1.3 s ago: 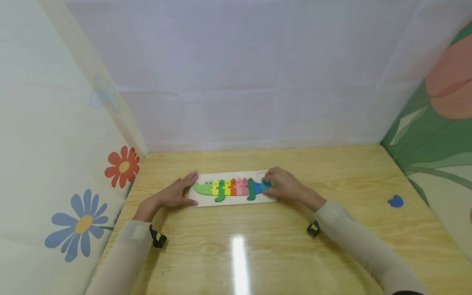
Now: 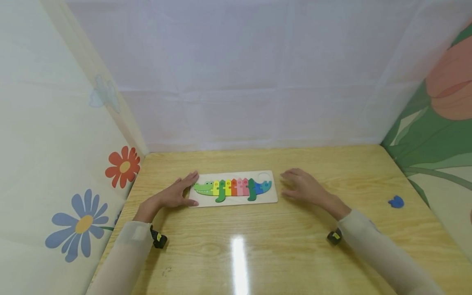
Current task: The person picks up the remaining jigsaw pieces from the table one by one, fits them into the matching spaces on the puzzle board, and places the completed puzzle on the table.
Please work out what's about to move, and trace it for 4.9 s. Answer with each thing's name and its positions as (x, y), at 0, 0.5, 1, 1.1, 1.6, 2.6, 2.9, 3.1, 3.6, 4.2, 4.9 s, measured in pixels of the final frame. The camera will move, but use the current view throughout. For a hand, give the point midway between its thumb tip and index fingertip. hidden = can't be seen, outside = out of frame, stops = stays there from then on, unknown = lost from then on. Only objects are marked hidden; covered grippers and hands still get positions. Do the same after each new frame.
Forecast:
right hand: (274, 184) (284, 184) (294, 183) (296, 183) (306, 184) (327, 186) (333, 187) (338, 188) (353, 189) (370, 190) (381, 197)

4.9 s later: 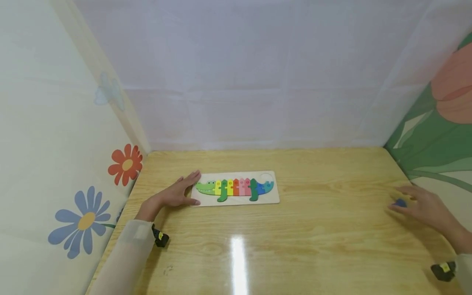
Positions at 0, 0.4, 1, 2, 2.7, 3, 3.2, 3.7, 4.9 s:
dark blue puzzle piece: (400, 203) (400, 203) (400, 205) (400, 205) (398, 203) (394, 201) (392, 199) (387, 195) (373, 187)
right hand: (384, 199) (386, 204) (387, 205) (388, 206) (387, 204) (383, 201) (381, 199) (376, 196) (362, 189)

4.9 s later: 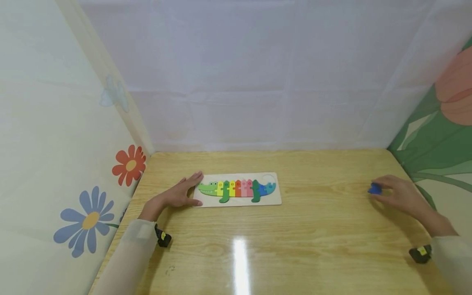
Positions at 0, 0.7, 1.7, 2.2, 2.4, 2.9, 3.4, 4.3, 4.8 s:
dark blue puzzle piece: (375, 189) (366, 187) (351, 181) (341, 178) (338, 176) (331, 175) (323, 174) (308, 174) (301, 175)
right hand: (365, 191) (356, 189) (341, 183) (332, 179) (328, 179) (321, 177) (314, 175) (299, 175) (292, 175)

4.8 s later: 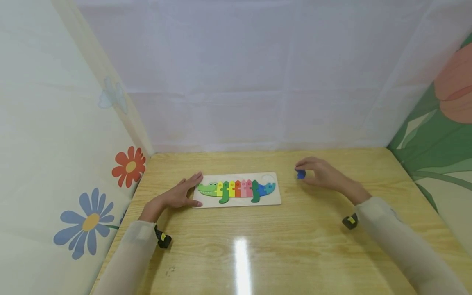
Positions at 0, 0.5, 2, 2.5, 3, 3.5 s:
dark blue puzzle piece: (301, 175) (293, 175) (276, 176) (273, 176) stops
right hand: (292, 175) (285, 177) (267, 177) (263, 178) stops

